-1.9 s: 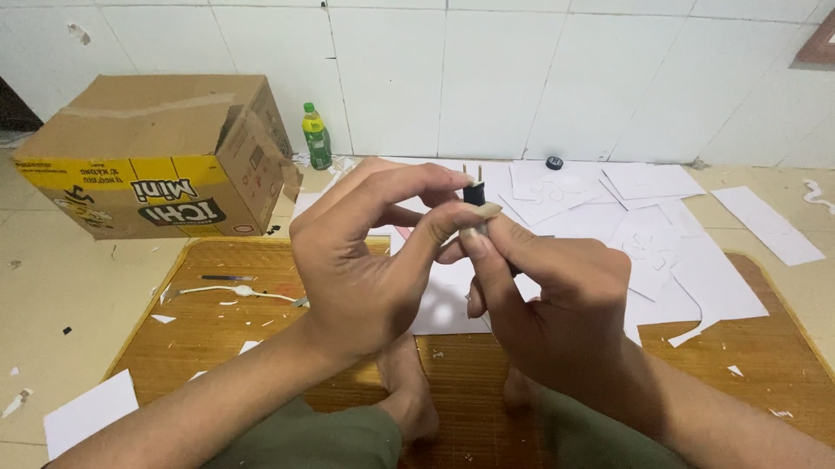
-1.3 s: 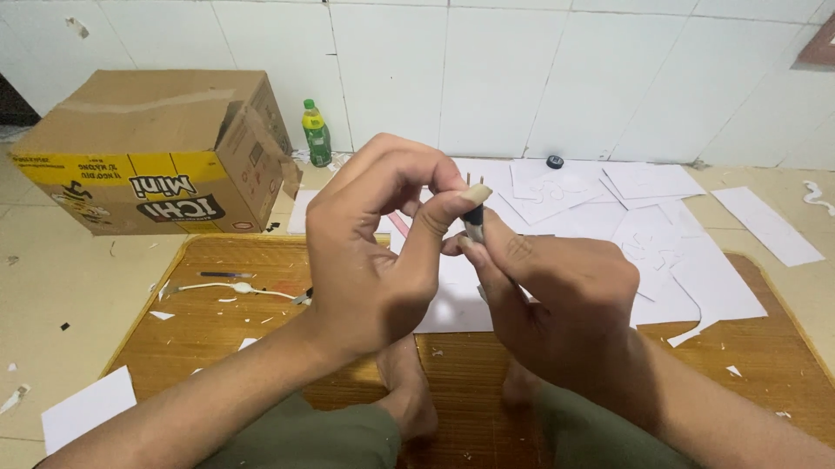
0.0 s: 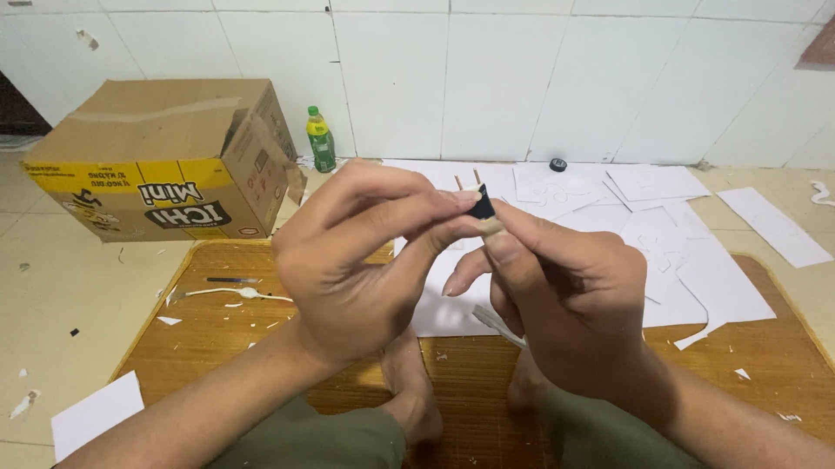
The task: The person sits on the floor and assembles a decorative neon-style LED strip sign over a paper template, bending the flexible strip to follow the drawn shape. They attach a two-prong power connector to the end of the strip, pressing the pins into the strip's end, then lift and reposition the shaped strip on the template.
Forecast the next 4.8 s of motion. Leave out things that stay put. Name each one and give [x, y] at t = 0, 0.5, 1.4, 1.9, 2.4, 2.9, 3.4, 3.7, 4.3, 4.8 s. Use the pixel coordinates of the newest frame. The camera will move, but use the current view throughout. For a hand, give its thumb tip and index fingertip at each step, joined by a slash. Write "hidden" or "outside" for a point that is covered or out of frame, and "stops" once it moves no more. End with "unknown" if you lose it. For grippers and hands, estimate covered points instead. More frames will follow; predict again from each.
white LED strip with black-taped two-prong connector: [484, 208] [481, 217] [487, 204] [477, 224] [472, 227] [469, 222] [474, 211] [474, 213] [474, 207] [474, 225]
left hand: [470, 224]/[465, 207] [466, 205]/[469, 205] [484, 232]/[470, 181] [470, 208]/[461, 205] [457, 205]/[452, 212] [451, 216]/[450, 212] [475, 232]/[454, 192] [467, 219]/[460, 200] [474, 213]/[460, 208] [462, 209]/[455, 209]
right hand: [498, 250]/[472, 203] [489, 254]/[471, 218] [505, 244]/[482, 201] [484, 256]/[469, 225] [483, 253]/[469, 213] [477, 257]/[458, 233] [488, 252]/[469, 217] [487, 256]/[470, 217] [483, 250]/[464, 236] [482, 247]/[466, 222]

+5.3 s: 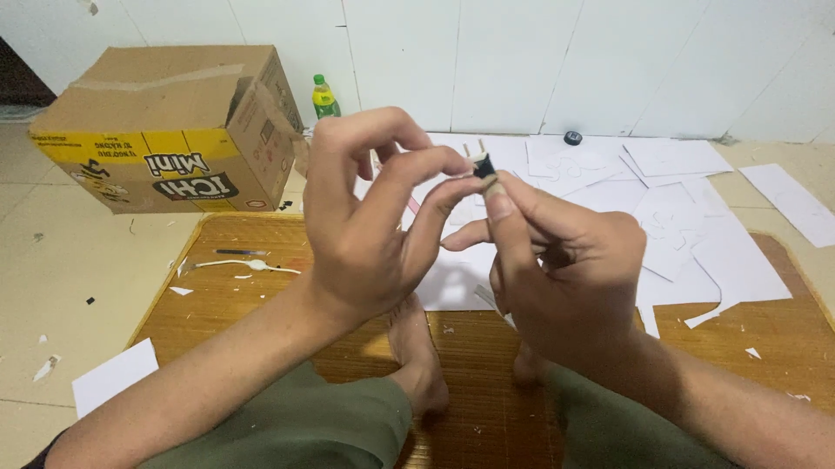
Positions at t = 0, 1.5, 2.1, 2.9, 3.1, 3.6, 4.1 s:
white LED strip with black-taped two-prong connector: [484, 169] [469, 154] [475, 130] [476, 134] [472, 154] [480, 171] [483, 159]
left hand: [474, 168]/[462, 159] [467, 161]/[457, 166] [487, 142]/[452, 127] [481, 152]/[460, 133] [467, 148]/[454, 136] [472, 150]/[455, 150] [474, 148]/[463, 153]
right hand: [498, 213]/[477, 184] [488, 192]/[480, 158] [487, 171]/[476, 136] [481, 184]/[465, 146] [474, 188]/[463, 144] [480, 202]/[452, 185] [477, 184]/[462, 170]

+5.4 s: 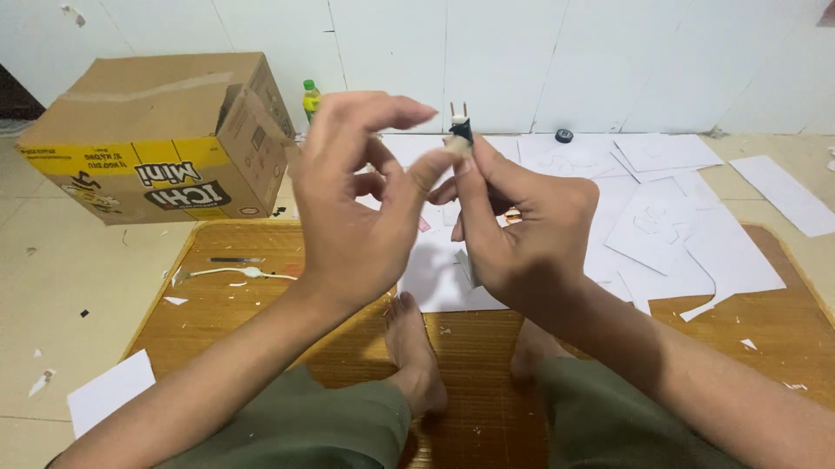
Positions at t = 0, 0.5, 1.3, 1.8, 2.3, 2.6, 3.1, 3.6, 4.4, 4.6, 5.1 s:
white LED strip with black-taped two-prong connector: [462, 133] [453, 151] [455, 182] [456, 202] [460, 152] [452, 176] [441, 161] [436, 139] [428, 180] [431, 184] [492, 313]
left hand: [448, 150]/[429, 118] [443, 145]/[436, 144] [442, 146]/[438, 149] [444, 139]/[449, 138] [400, 116]/[394, 86] [453, 135]/[433, 109] [437, 129]/[422, 120] [439, 136]/[398, 138] [415, 158]/[401, 157] [417, 171]/[402, 174] [414, 178]/[405, 186]
right hand: [460, 168]/[449, 134] [448, 179]/[436, 147] [466, 156]/[447, 204] [460, 143]/[444, 171] [482, 124]/[439, 156] [467, 147]/[435, 168] [443, 183]/[416, 200] [442, 187]/[429, 205] [431, 199]/[418, 225] [436, 204]/[422, 235] [428, 203]/[418, 238]

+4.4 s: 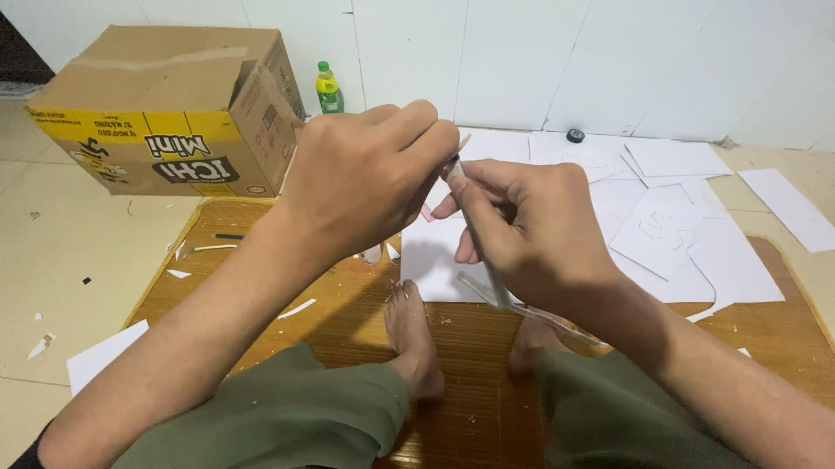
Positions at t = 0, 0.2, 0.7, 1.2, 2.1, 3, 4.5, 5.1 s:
white LED strip with black-taped two-prong connector: [454, 169] [456, 173] [510, 308] [470, 160] [460, 182] [457, 185] [480, 163] [481, 155]
left hand: [441, 146]/[428, 144] [442, 159]/[427, 162] [439, 167]/[430, 174] [449, 146]/[446, 157] [449, 156]/[436, 183] [448, 162]/[431, 193] [466, 166]/[456, 162] [476, 165]/[463, 150]
right hand: [456, 189]/[440, 215] [461, 195]/[443, 225] [452, 193]/[439, 228] [489, 194]/[460, 186] [486, 213]/[463, 221] [482, 212]/[469, 232] [506, 195]/[473, 182] [482, 204]/[495, 178]

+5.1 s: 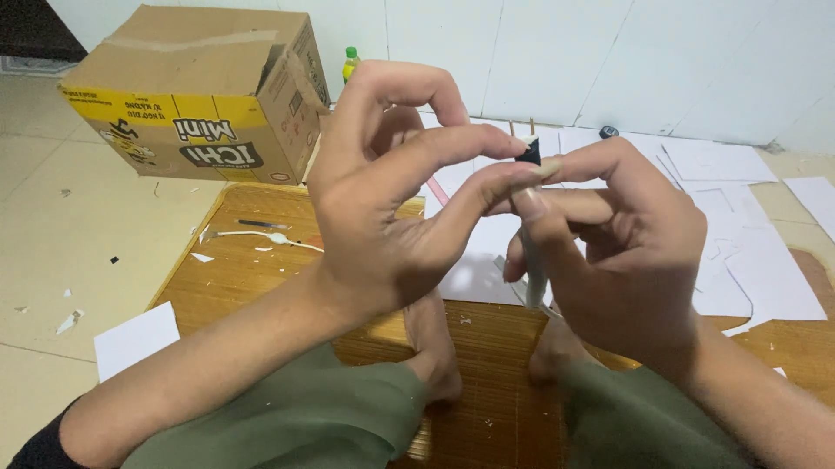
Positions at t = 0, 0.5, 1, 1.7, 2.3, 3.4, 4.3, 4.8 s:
white LED strip with black-taped two-prong connector: [530, 155] [525, 157] [522, 133] [542, 136] [518, 141] [509, 157] [520, 178] [515, 194]
left hand: [525, 165]/[514, 149] [518, 147]/[510, 133] [512, 144]/[513, 142] [504, 128]/[479, 93] [506, 141]/[501, 138] [508, 142]/[509, 143] [506, 147]/[516, 145] [500, 136]/[505, 126]
right hand: [525, 205]/[541, 179] [518, 171]/[538, 161] [523, 166]/[537, 163] [522, 169]/[552, 160] [501, 185]/[529, 176] [497, 188]/[486, 207] [538, 169]/[491, 206] [519, 155]/[496, 173]

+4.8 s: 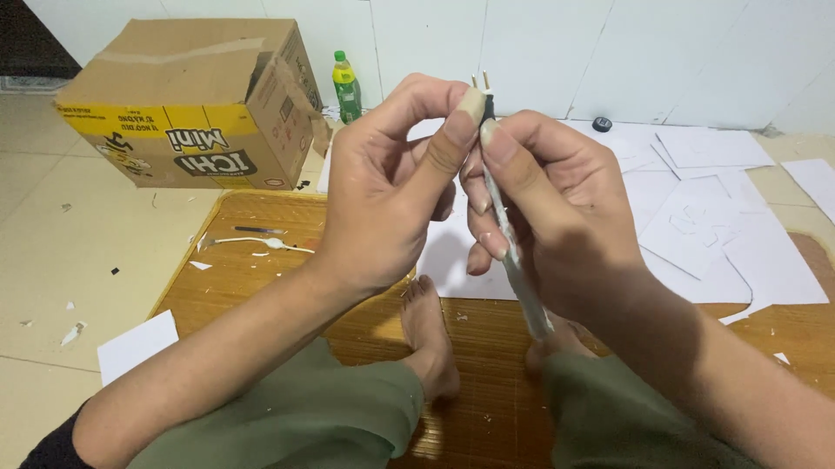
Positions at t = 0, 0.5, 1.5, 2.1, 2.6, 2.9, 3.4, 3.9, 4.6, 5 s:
white LED strip with black-taped two-prong connector: [493, 189] [551, 148] [503, 158] [489, 209] [493, 211] [498, 191] [517, 93] [498, 162] [486, 173] [483, 164]
left hand: [474, 130]/[481, 119] [503, 137]/[480, 113] [496, 144]/[490, 140] [479, 145]/[478, 147] [483, 148]/[476, 146] [487, 144]/[484, 133] [538, 228]/[528, 210] [475, 143]/[479, 137] [478, 153]/[486, 172] [474, 155]/[475, 157]
right hand: [495, 149]/[474, 168] [561, 121]/[538, 137] [494, 195]/[487, 209] [494, 185]/[482, 194] [493, 187]/[481, 198] [507, 185]/[478, 196] [520, 145]/[509, 170] [504, 185]/[502, 192] [495, 193]/[499, 193] [491, 183]/[494, 189]

